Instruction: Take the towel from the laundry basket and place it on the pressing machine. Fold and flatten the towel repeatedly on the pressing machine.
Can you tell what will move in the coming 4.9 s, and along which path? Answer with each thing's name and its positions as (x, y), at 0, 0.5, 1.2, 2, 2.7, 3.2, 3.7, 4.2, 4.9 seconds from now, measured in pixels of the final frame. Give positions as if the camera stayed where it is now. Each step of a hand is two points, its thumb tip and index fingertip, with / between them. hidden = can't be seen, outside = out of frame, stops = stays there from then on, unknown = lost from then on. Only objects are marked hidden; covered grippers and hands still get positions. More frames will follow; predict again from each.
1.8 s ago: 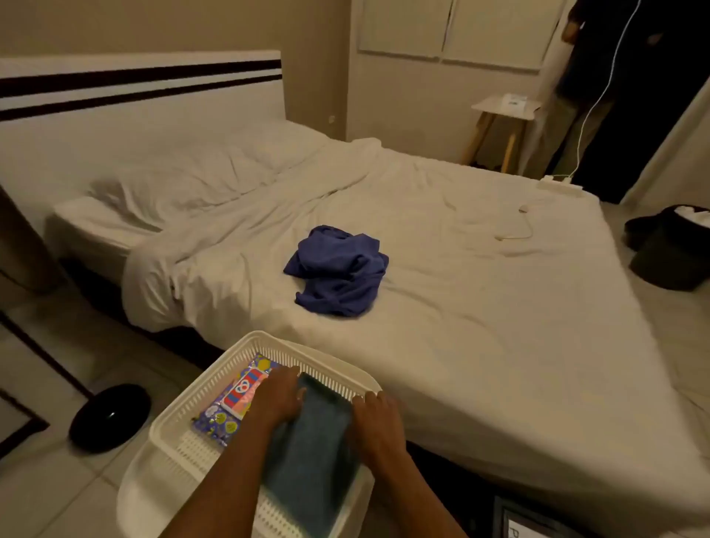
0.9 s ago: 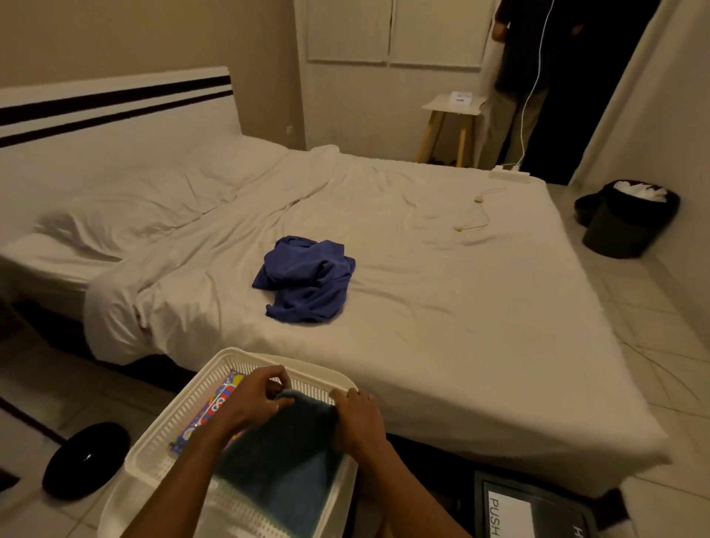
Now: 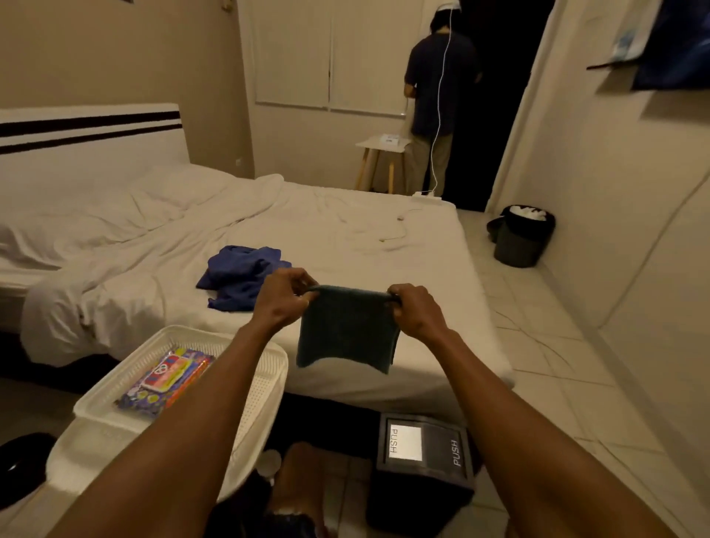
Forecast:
blue folded towel: (347, 327) (425, 422) (427, 450) (425, 451) (434, 450) (433, 449) (439, 451) (445, 453) (448, 455)
left hand: (314, 294)/(315, 288) (393, 388)/(393, 382) (399, 422)/(394, 419) (380, 418)/(378, 410) (381, 418)/(379, 404) (380, 419)/(380, 407) (400, 425)/(396, 407) (407, 430)/(401, 407) (413, 432)/(409, 408)
right hand: (393, 304)/(387, 306) (466, 398)/(459, 393) (457, 427)/(452, 428) (404, 432)/(408, 413) (399, 435)/(407, 410) (400, 432)/(402, 407) (421, 432)/(429, 410) (427, 431)/(437, 409) (426, 445)/(440, 422)

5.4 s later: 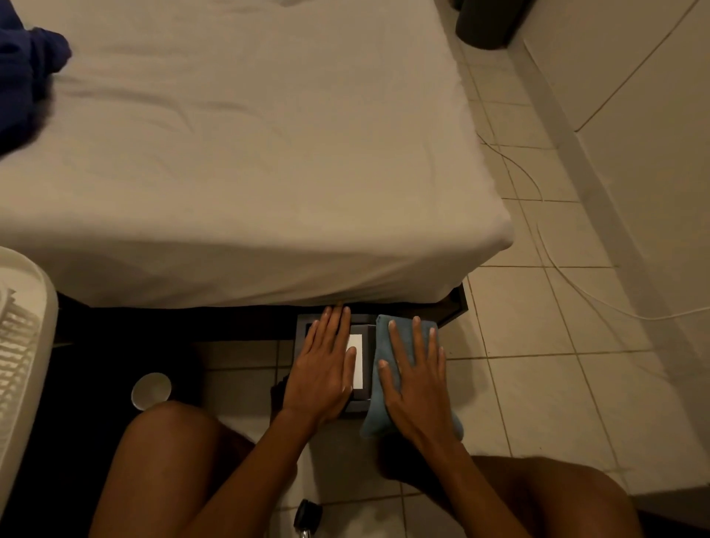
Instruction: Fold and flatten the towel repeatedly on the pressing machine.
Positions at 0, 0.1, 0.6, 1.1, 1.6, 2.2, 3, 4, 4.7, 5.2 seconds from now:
blue folded towel: (409, 377) (406, 389) (404, 381) (407, 381) (404, 384) (404, 378) (402, 371) (396, 368) (398, 377) (390, 377)
left hand: (352, 347)/(344, 310) (351, 351)/(343, 313) (345, 349)/(338, 312) (343, 348)/(331, 312) (344, 349)/(333, 313) (346, 349)/(335, 312) (334, 343)/(327, 309) (320, 341)/(314, 308) stops
right hand: (381, 363)/(399, 323) (380, 381)/(397, 342) (374, 360)/(389, 324) (380, 355)/(398, 321) (376, 359)/(393, 325) (371, 358)/(377, 320) (362, 362)/(362, 322) (354, 347)/(354, 307) (357, 363)/(375, 326) (340, 371)/(357, 332)

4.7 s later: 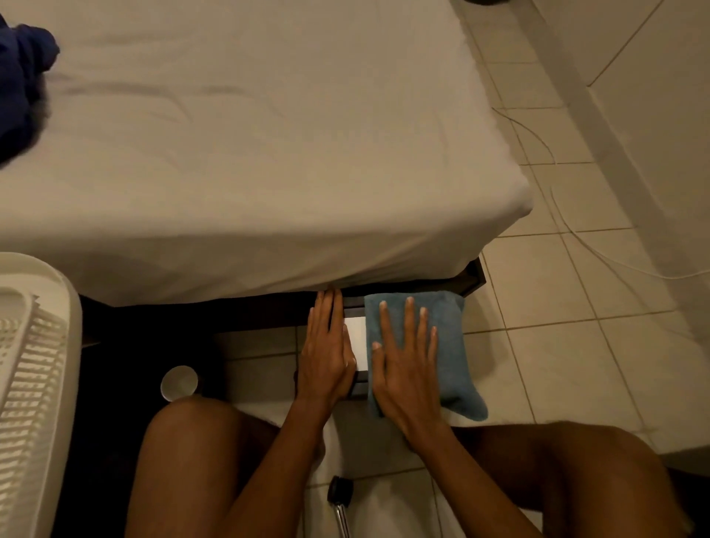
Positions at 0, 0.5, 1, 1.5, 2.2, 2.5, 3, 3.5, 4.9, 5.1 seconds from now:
blue folded towel: (422, 355) (413, 356) (419, 342) (433, 345) (433, 351) (434, 358) (439, 345) (443, 362) (437, 364) (435, 366)
left hand: (340, 326)/(333, 292) (344, 327)/(333, 292) (340, 321)/(333, 291) (372, 333)/(355, 294) (378, 323)/(363, 288) stops
right hand: (379, 344)/(394, 306) (362, 353)/(377, 313) (380, 319)/(388, 283) (405, 326)/(421, 290) (411, 329)/(427, 295) (417, 345)/(438, 309) (429, 320)/(452, 290) (421, 356)/(446, 321) (412, 371)/(434, 327) (399, 368)/(425, 323)

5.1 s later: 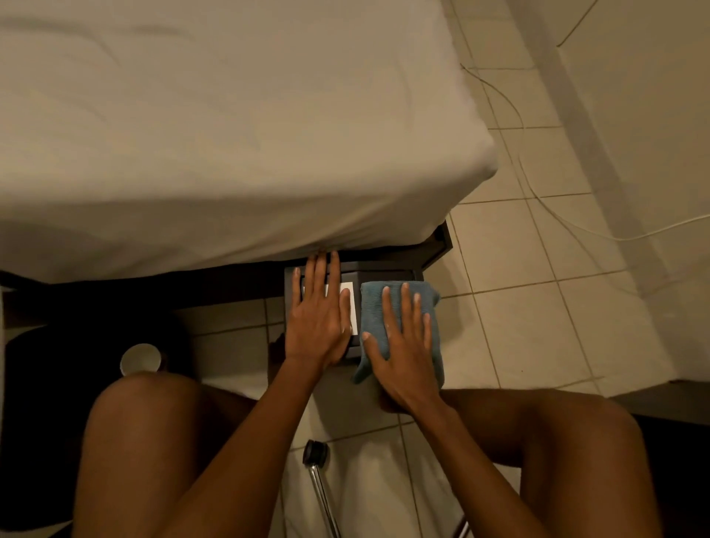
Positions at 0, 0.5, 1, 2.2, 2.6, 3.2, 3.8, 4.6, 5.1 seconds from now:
blue folded towel: (401, 331) (399, 330) (400, 329) (399, 318) (396, 314) (398, 315) (396, 324) (404, 338) (405, 333)
left hand: (344, 291)/(330, 255) (342, 289)/(330, 255) (341, 289)/(330, 254) (336, 292)/(327, 255) (338, 293)/(329, 257) (340, 295)/(331, 258) (341, 304)/(331, 267) (345, 315)/(331, 277) (348, 315)/(332, 277)
right hand: (365, 333)/(390, 289) (360, 336)/(382, 288) (370, 338)/(388, 284) (365, 305)/(371, 269) (368, 297)/(376, 260) (372, 289)/(387, 250) (369, 299)/(386, 260) (375, 320)/(392, 279) (375, 305)/(389, 266)

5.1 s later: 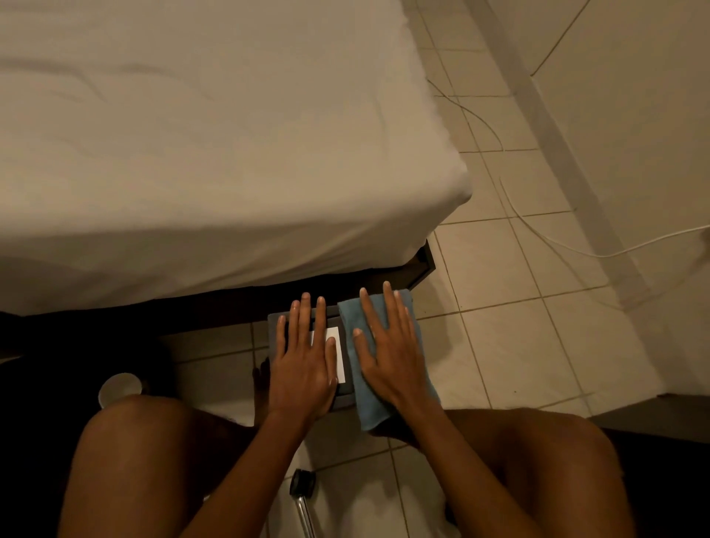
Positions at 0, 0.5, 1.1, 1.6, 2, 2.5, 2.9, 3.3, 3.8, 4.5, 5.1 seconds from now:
blue folded towel: (387, 357) (387, 367) (392, 365) (389, 364) (390, 345) (391, 359) (391, 342) (384, 334) (376, 345) (361, 350) (355, 340)
left hand: (330, 340)/(314, 302) (328, 341)/(313, 303) (329, 341)/(314, 304) (331, 342)/(315, 304) (329, 341)/(314, 302) (329, 341)/(315, 303) (328, 340)/(315, 303) (325, 338)/(313, 301) (288, 338)/(270, 304) (280, 338)/(264, 305) (276, 336)/(261, 304)
right hand: (357, 329)/(370, 290) (363, 356)/(385, 311) (362, 341)/(384, 301) (359, 334)/(384, 295) (359, 315)/(381, 279) (363, 351)/(376, 311) (368, 318)/(376, 285) (358, 312)/(363, 280) (346, 329)/(356, 291) (318, 349)/(320, 308) (303, 324)/(308, 283)

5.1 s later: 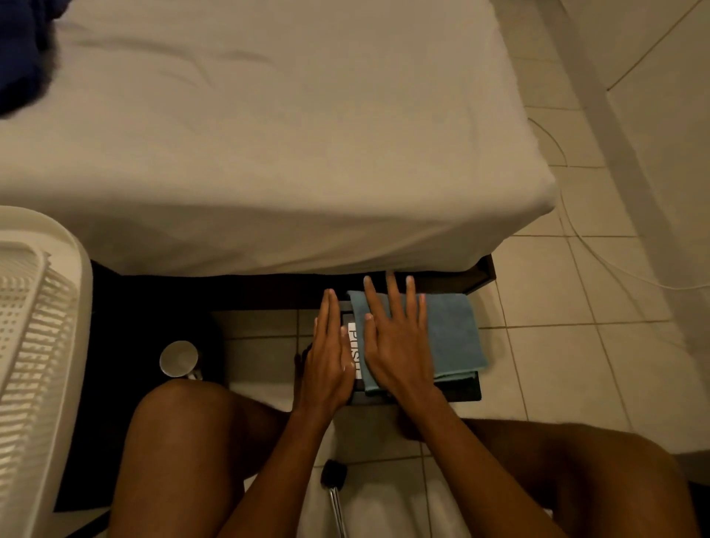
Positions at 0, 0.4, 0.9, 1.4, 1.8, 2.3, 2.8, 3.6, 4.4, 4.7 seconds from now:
blue folded towel: (419, 339) (416, 353) (420, 343) (426, 345) (427, 344) (424, 343) (431, 342) (434, 339) (441, 348) (443, 342)
left hand: (343, 325)/(330, 292) (342, 325)/(331, 293) (341, 321)/(332, 289) (343, 321)/(331, 289) (343, 320)/(331, 288) (343, 320)/(331, 287) (351, 326)/(331, 290) (350, 325)/(333, 290) (376, 334)/(361, 295) (380, 334)/(364, 294)
right hand: (369, 316)/(377, 277) (372, 356)/(378, 315) (376, 331)/(384, 292) (384, 332)/(392, 291) (382, 335)/(387, 294) (373, 347)/(376, 302) (385, 338)/(394, 294) (387, 335)/(394, 292) (410, 333)/(431, 294) (413, 328)/(435, 288)

